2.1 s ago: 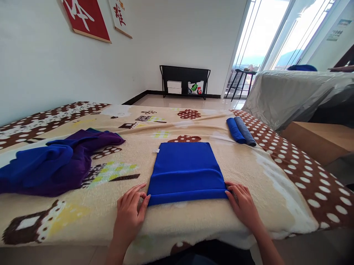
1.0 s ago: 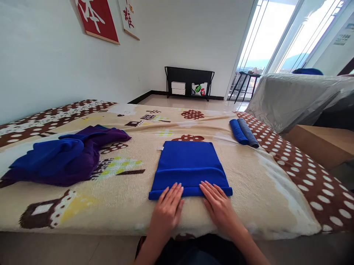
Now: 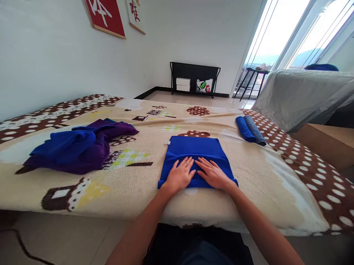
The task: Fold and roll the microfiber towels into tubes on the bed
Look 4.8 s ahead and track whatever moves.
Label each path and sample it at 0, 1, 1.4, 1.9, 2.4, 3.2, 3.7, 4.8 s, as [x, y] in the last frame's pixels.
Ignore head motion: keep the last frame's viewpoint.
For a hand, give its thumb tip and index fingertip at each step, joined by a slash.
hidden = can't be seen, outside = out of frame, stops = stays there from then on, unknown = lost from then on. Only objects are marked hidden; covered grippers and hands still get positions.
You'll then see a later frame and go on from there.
blue microfiber towel: [196, 157] [197, 162] stops
left hand: [193, 171]/[195, 162] [161, 184]/[161, 183] [181, 187]/[188, 180] [191, 192]/[196, 181] [182, 186]/[181, 174] [171, 191]/[177, 182] [178, 174]/[176, 165] [168, 188]/[176, 179]
right hand: [199, 172]/[196, 162] [234, 185]/[232, 185] [220, 186]/[211, 178] [210, 189]/[203, 179] [226, 184]/[224, 172] [226, 189]/[222, 180] [223, 172]/[221, 165] [232, 187]/[225, 176]

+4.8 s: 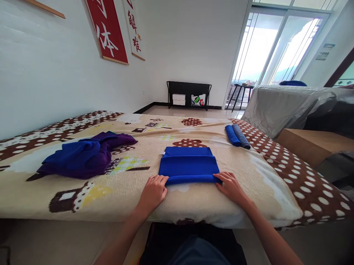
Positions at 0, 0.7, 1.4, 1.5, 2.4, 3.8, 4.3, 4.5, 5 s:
blue microfiber towel: [189, 166] [189, 172] [190, 170] [189, 168] [190, 170] [190, 169] [191, 168] [191, 173] [190, 174]
left hand: [163, 187]/[170, 180] [159, 185]/[158, 186] [175, 176]/[176, 170] [185, 180]/[189, 174] [167, 170]/[167, 170] [166, 173]/[170, 167] [162, 183]/[170, 176] [159, 182]/[166, 179] [192, 188]/[192, 178]
right hand: [219, 183]/[213, 175] [223, 180]/[221, 185] [210, 177]/[209, 172] [203, 181]/[200, 176] [215, 170]/[216, 165] [215, 172]/[214, 164] [221, 182]/[215, 176] [223, 181]/[217, 176] [198, 184]/[195, 175]

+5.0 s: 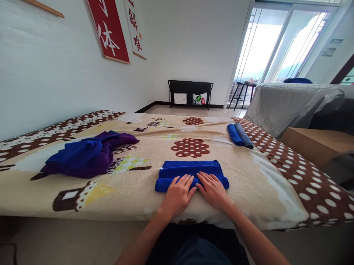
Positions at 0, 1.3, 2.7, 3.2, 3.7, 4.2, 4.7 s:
left hand: [194, 187]/[194, 177] [166, 161]/[167, 161] [169, 163]/[172, 159] [186, 172]/[190, 166] [166, 188]/[175, 181] [165, 184]/[168, 176] [160, 175]/[166, 169]
right hand: [200, 183]/[197, 174] [216, 161]/[216, 161] [213, 164]/[209, 160] [199, 168]/[195, 164] [218, 181]/[213, 177] [221, 181]/[215, 174] [219, 173]/[214, 170]

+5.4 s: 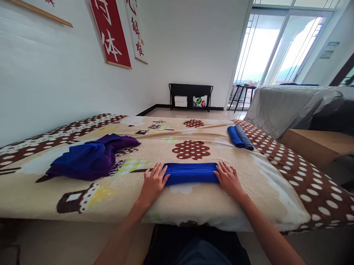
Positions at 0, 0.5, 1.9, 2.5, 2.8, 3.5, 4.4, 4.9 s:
blue microfiber towel: [191, 174] [191, 172] [196, 170] [214, 159] [213, 160] [224, 154] [234, 132] [239, 134]
left hand: [168, 176]/[168, 167] [163, 179]/[170, 170] [173, 177]/[175, 169] [214, 203]/[208, 191] [213, 203]/[206, 191] [214, 206]/[209, 175] [166, 162]/[167, 158] [108, 150]/[97, 154]
right hand: [216, 173]/[215, 167] [220, 177]/[215, 167] [218, 170]/[217, 166] [206, 136]/[205, 128] [206, 139]/[206, 132] [222, 126]/[226, 124] [243, 145]/[243, 140] [246, 146]/[248, 143]

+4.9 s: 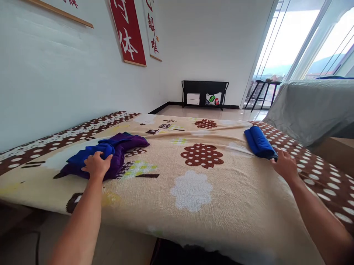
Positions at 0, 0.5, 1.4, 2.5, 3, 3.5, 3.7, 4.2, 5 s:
blue microfiber towel: [92, 155] [202, 172] [192, 200] [210, 173] [217, 182] [209, 187] [210, 181] [214, 139] [202, 180]
left hand: [114, 151]/[104, 156] [210, 176]/[205, 169] [194, 160]/[191, 153] [143, 146]/[151, 138] [139, 159]/[138, 157] [145, 176]/[147, 174] [149, 157]/[149, 155] [132, 127]/[134, 121] [119, 192]/[125, 188]
right hand: [271, 158]/[274, 154] [217, 178]/[213, 157] [230, 171]/[223, 170] [271, 157]/[259, 152] [296, 175]/[291, 173] unknown

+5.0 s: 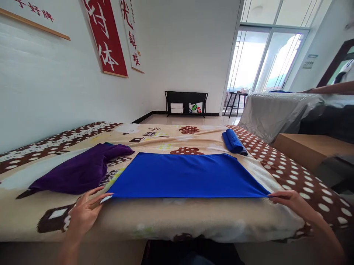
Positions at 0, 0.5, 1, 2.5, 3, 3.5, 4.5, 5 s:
left hand: [106, 198]/[111, 194] [123, 175]/[130, 173] [153, 160]/[149, 157] [148, 158]/[144, 154] [188, 165]/[186, 160] [149, 160]/[146, 156] [161, 159]/[160, 155] [179, 172]/[179, 165]
right hand: [273, 198]/[269, 199] [252, 164]/[252, 170] [241, 156]/[242, 156] [234, 161]/[235, 157] [190, 163]/[189, 158] [233, 161]/[235, 158] [225, 162]/[225, 156] [215, 169]/[215, 163]

